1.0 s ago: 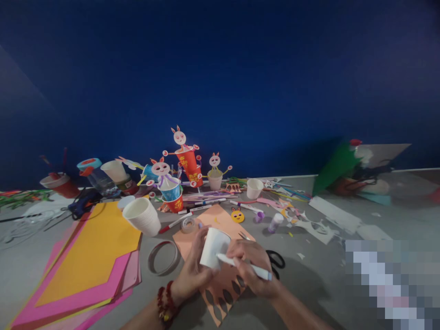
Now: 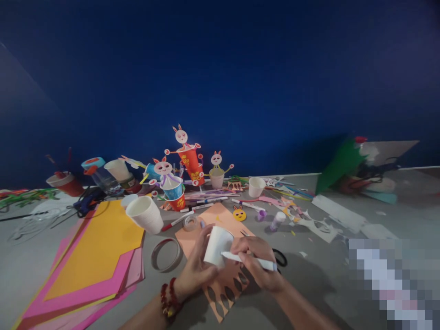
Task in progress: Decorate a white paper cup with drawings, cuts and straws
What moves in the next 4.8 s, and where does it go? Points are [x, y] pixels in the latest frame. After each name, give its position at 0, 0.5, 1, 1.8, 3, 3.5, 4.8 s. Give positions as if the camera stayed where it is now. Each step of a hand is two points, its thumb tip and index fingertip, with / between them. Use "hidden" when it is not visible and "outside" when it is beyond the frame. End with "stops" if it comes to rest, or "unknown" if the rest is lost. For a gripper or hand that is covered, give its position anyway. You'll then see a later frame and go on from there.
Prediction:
white marker with light blue tip: [249, 260] [252, 257] [252, 259] [252, 260] [248, 269] [251, 269] [253, 253]
right hand: [239, 256]/[233, 264] [241, 254]/[236, 264] [242, 255]/[237, 264] [242, 256]/[237, 264] [241, 264]/[234, 272] [244, 264]/[236, 272] [246, 247]/[239, 253]

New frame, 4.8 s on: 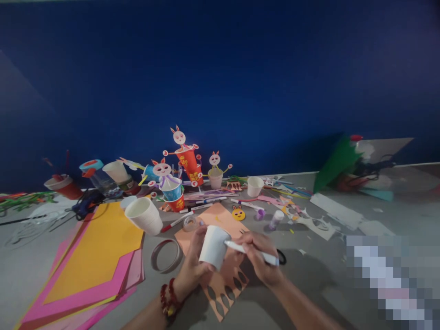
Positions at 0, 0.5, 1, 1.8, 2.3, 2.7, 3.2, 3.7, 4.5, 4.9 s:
white marker with light blue tip: [252, 252] [248, 263] [248, 261] [252, 253] [252, 257] [248, 268] [248, 267] [248, 267] [248, 260] [248, 270]
right hand: [245, 246]/[237, 252] [244, 247]/[235, 251] [242, 248]/[235, 254] [241, 252]/[236, 261] [241, 256]/[238, 267] [240, 260]/[236, 269] stops

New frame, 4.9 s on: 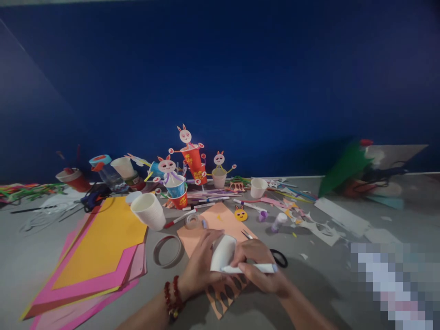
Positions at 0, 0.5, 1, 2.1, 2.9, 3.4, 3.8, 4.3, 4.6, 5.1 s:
white marker with light blue tip: [249, 269] [249, 266] [251, 251] [252, 247] [254, 245] [253, 249] [252, 254] [252, 251] [249, 256] [252, 251]
left hand: [232, 282]/[224, 235] [233, 285]/[225, 236] [233, 288]/[226, 237] [231, 285]/[224, 235] [228, 283]/[220, 234] [226, 282]/[218, 233] [224, 278]/[216, 231] stops
right hand: [240, 260]/[238, 270] [241, 255]/[238, 265] [242, 244]/[237, 253] [244, 243]/[240, 253] [245, 242]/[240, 251] [243, 245]/[239, 252] [245, 244]/[240, 252] [245, 243]/[238, 249] stops

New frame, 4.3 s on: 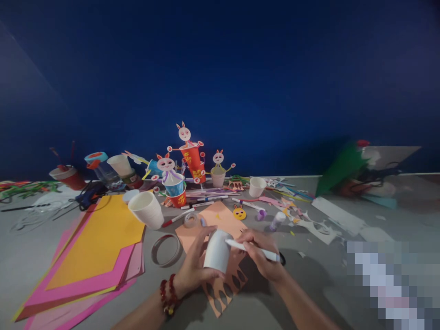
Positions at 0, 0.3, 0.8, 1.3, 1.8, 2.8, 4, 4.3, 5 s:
white marker with light blue tip: [253, 250] [250, 255] [252, 250] [253, 250] [250, 243] [251, 246] [248, 259] [248, 260] [251, 248]
left hand: [223, 279]/[215, 231] [223, 279]/[215, 230] [221, 277]/[215, 230] [222, 276]/[216, 230] [222, 269]/[215, 228] [220, 275]/[214, 230] [223, 279]/[217, 232] [219, 275]/[213, 229] [211, 272]/[209, 228]

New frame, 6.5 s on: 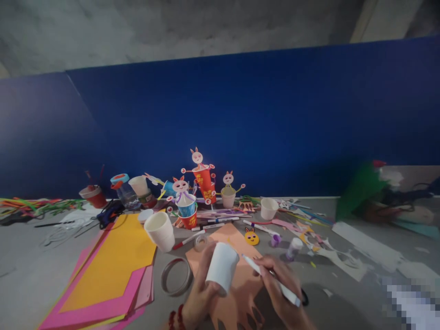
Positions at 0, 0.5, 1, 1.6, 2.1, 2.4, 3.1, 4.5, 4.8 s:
white paper cup: hidden [229, 278] [227, 275] [229, 281] [229, 280] [229, 281] [230, 283] [234, 286] [234, 287]
white marker with light blue tip: [272, 280] [261, 280] [264, 286] [262, 294] [267, 274] [265, 287] [264, 291] [265, 280] [266, 281]
right hand: [260, 272]/[252, 276] [249, 275]/[247, 276] [250, 282]/[248, 288] [249, 285]/[248, 291] [255, 273]/[251, 278] [253, 281]/[251, 289] [251, 283]/[249, 293] [252, 278]/[248, 285] [253, 276]/[249, 285]

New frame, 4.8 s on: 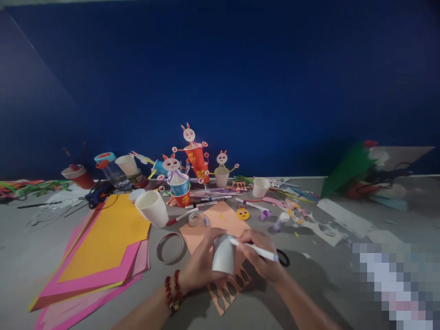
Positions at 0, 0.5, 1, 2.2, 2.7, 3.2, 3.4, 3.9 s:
white marker with light blue tip: [253, 249] [247, 264] [254, 243] [254, 243] [250, 252] [247, 255] [250, 248] [252, 247]
right hand: [242, 246]/[238, 253] [236, 257]/[238, 265] [242, 240]/[239, 246] [242, 240]/[243, 255] [237, 245]/[241, 258] [234, 248]/[239, 261] [238, 244]/[240, 256] [240, 242]/[240, 253]

